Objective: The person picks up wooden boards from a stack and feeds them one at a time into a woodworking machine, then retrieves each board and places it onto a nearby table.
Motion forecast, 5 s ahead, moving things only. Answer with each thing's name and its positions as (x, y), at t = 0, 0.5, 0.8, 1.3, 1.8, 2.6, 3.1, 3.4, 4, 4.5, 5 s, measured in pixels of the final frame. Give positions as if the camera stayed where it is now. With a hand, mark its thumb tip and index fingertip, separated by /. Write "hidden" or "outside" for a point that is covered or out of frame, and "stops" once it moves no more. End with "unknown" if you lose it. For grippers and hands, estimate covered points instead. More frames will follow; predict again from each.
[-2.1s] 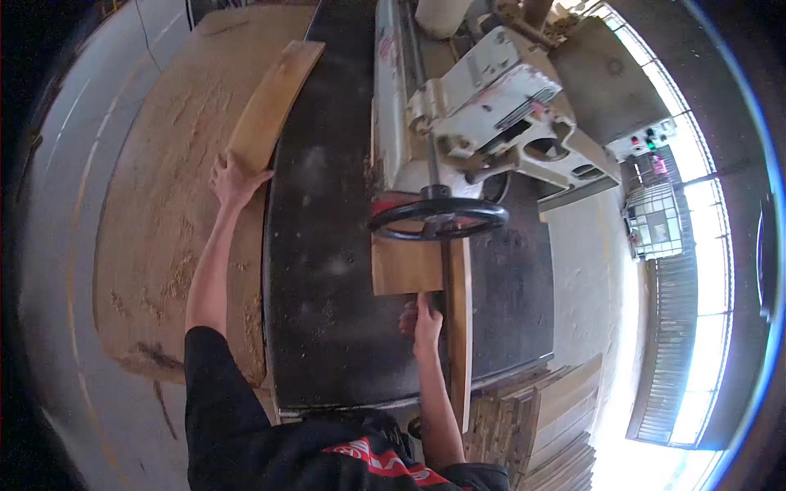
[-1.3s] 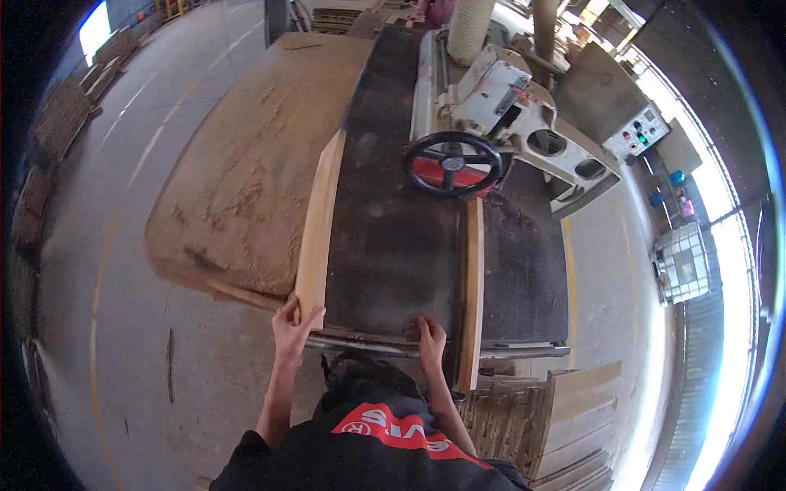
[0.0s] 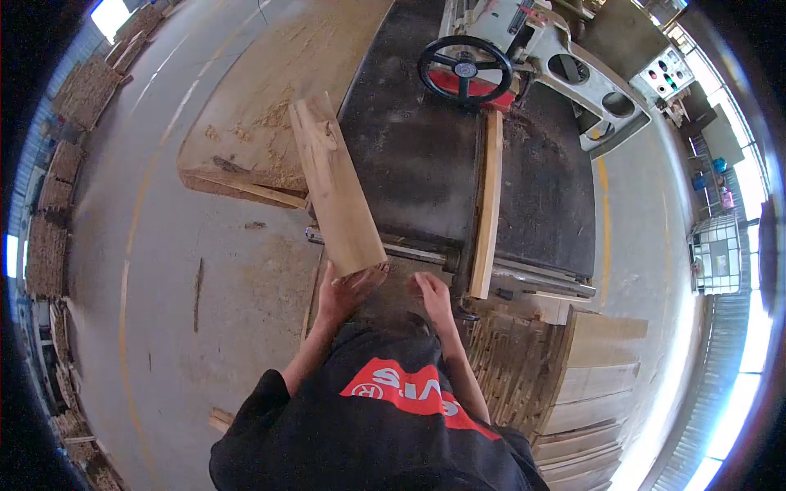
wooden board with a dark knot: (335, 187) (335, 187) (358, 196) (386, 197) (389, 194) (408, 198) (413, 197) (429, 190) stops
long narrow wooden strip: (489, 203) (489, 203) (489, 203) (489, 203) (489, 203) (488, 201) (445, 213) (412, 206) (412, 198) stops
left hand: (332, 264)/(358, 262) (370, 269)/(334, 228) (369, 289)/(341, 242) (381, 295)/(363, 242) (387, 292)/(365, 237) (376, 294)/(381, 241) (382, 294)/(390, 239) (400, 232)/(392, 194) (421, 202)/(410, 168) stops
right hand: (417, 277)/(411, 279) (383, 249)/(390, 233) (393, 279)/(398, 265) (407, 291)/(406, 294) (409, 287)/(406, 293) (487, 233)/(504, 228) (446, 255)/(447, 244) (416, 243)/(426, 232) (405, 250)/(433, 221) (407, 248)/(434, 222) (406, 244)/(433, 218)

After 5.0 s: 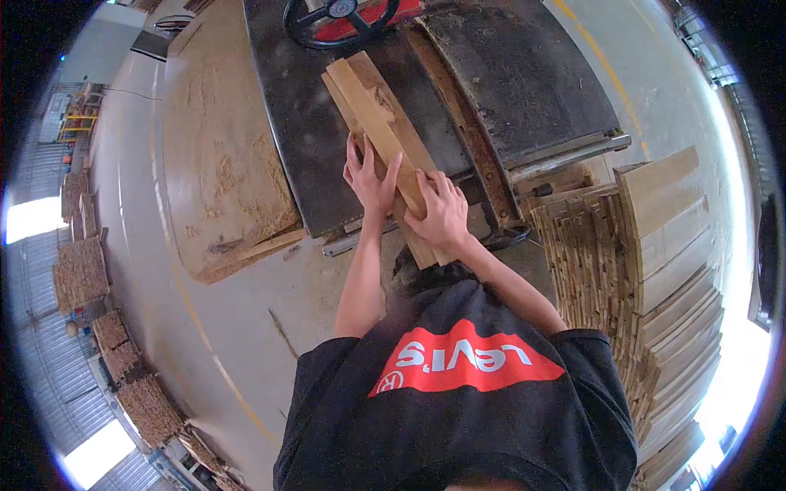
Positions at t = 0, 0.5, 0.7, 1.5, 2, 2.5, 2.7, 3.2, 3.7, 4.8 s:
wooden board with a dark knot: (400, 147) (402, 147) (401, 150) (371, 171) (374, 174) (372, 176) (371, 176) (367, 171) (368, 171) (406, 152)
left hand: (399, 157)/(366, 135) (396, 156)/(362, 136) (392, 158)/(352, 143) stops

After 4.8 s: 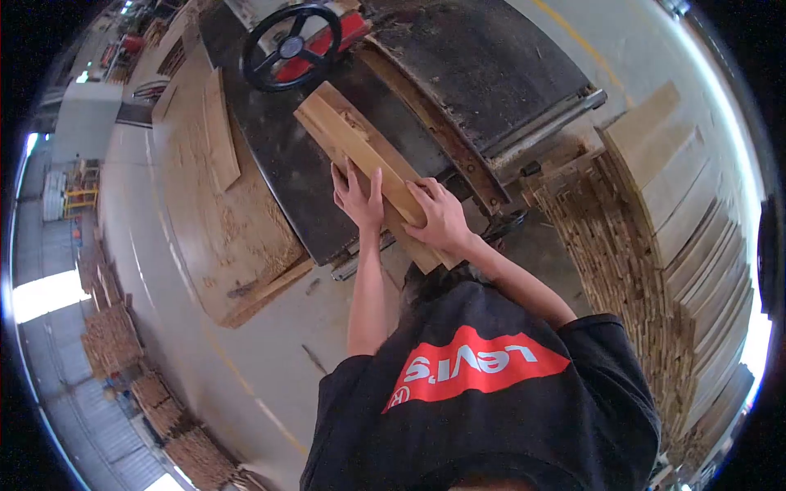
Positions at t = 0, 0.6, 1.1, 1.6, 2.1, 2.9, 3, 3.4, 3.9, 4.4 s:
wooden board with a dark knot: (383, 166) (369, 171) (396, 161) (394, 164) (388, 161) (349, 127) (337, 123) (298, 88) (214, 22) (214, 22)
plain wooden board: (219, 129) (219, 129) (219, 129) (219, 129) (219, 129) (219, 129) (219, 129) (219, 129) (217, 134) (238, 114)
long narrow wooden strip: (379, 174) (385, 169) (438, 129) (439, 128) (444, 118) stops
left hand: (379, 172)/(346, 158) (370, 173)/(346, 158) (371, 175)/(343, 163) (371, 174)/(340, 162) (365, 176)/(337, 164) (312, 178)/(279, 174) (293, 182)/(265, 176) (277, 187)/(251, 182) (281, 184)/(257, 180) (278, 186)/(259, 183)
right hand: (408, 225)/(410, 181) (416, 219)/(417, 181) (459, 182)/(461, 152) (465, 180)/(467, 165) (413, 262)/(396, 224) (336, 194)/(326, 181) (316, 188)/(306, 174) (257, 139)/(257, 128) (194, 159)/(191, 133) (225, 140)/(223, 115)

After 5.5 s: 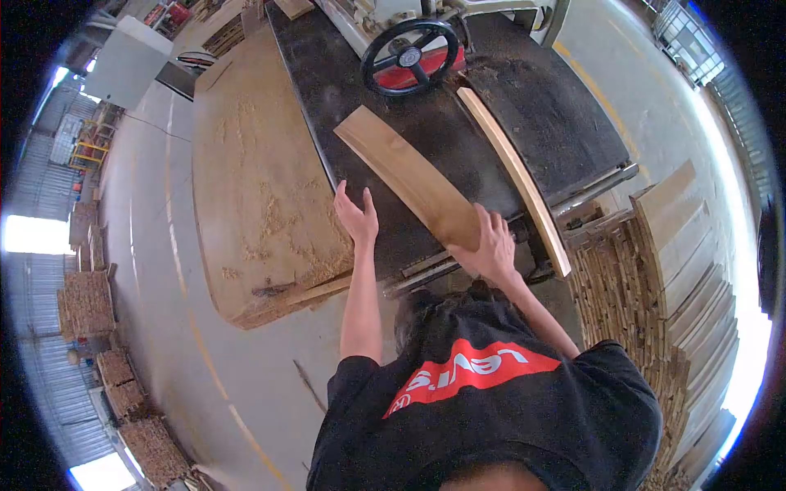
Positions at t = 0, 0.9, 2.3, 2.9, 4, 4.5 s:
plain wooden board: (411, 178) (409, 198) (432, 193) (467, 184) (468, 158) (451, 129)
left hand: (366, 189)/(343, 181) (366, 207)/(350, 198) (367, 206)/(356, 198) (367, 206)/(356, 198) stops
right hand: (455, 247)/(480, 205) (490, 261)/(487, 245) (514, 262)/(519, 243) (527, 263)/(519, 260) (502, 215)/(498, 232) (466, 162)/(462, 176)

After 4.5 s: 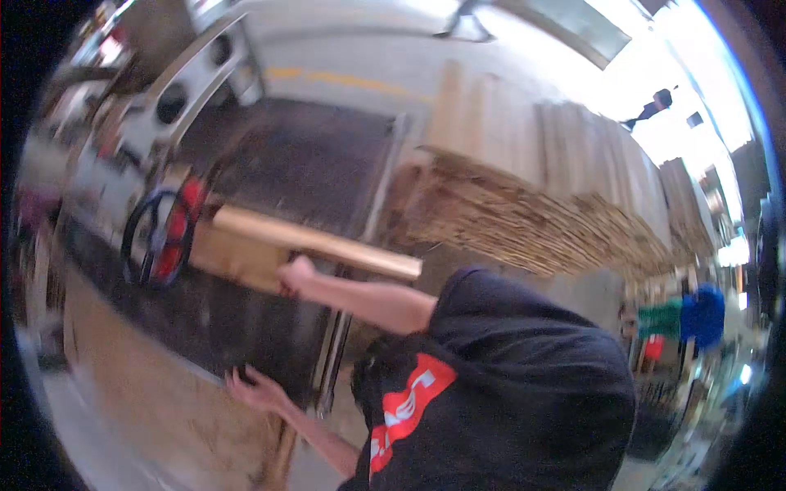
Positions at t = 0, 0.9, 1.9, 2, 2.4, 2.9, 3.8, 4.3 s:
plain wooden board: (238, 258) (275, 186) hidden hidden hidden hidden hidden hidden
wide pale wooden board: hidden (481, 100) (482, 103) (478, 104) (481, 102) (517, 115) (437, 198) (386, 274)
left hand: (245, 367)/(232, 369) (413, 305)/(415, 310) (442, 138)/(426, 136) (441, 138)/(425, 137) (447, 126)/(430, 125) (543, 177)/(535, 153) (485, 273)/(425, 266) (456, 321)/(408, 334)
right hand: (273, 266)/(281, 279) (493, 157)/(490, 158) (518, 145)/(529, 140) (518, 146)/(528, 141) (515, 148)/(526, 140) (510, 135)/(511, 135) (455, 208)/(439, 179) (416, 279)/(398, 249)

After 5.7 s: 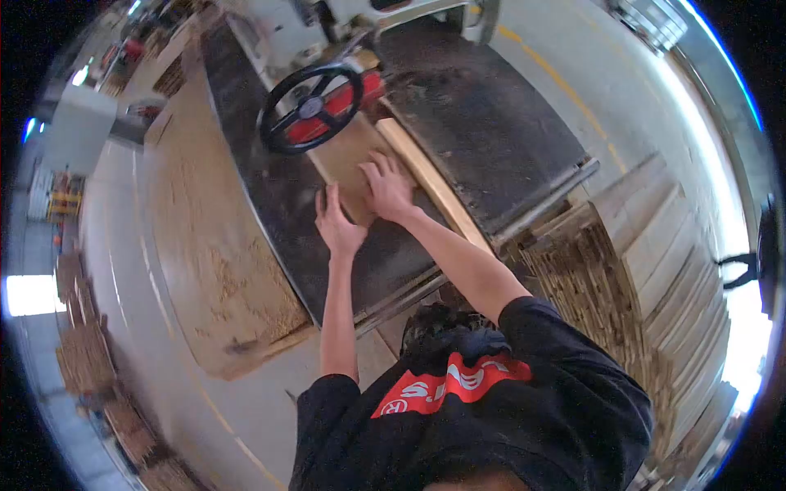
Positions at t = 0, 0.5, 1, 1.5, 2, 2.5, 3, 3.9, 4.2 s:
wide pale wooden board: (354, 160) (383, 153) (375, 135) hidden hidden hidden hidden hidden hidden
wide cracked wooden board: (660, 233) (660, 233) (680, 250) (670, 241) (648, 253) (693, 266) (680, 331) (473, 278) (383, 279)
left hand: (374, 210)/(336, 181) (390, 189)/(354, 183) (402, 216)/(373, 211) (387, 208)/(357, 202) (368, 199)/(341, 195) (551, 241)/(550, 227) (646, 309)/(649, 334) (395, 292)/(403, 281) (339, 300)/(338, 294)
right hand: (365, 187)/(363, 167) (575, 209)/(577, 202) (623, 260)/(646, 232) (620, 246)/(619, 239) (601, 268)/(611, 239) (701, 287)/(722, 268) (716, 367)/(728, 358) (550, 295)/(551, 256) (458, 298)/(456, 270)

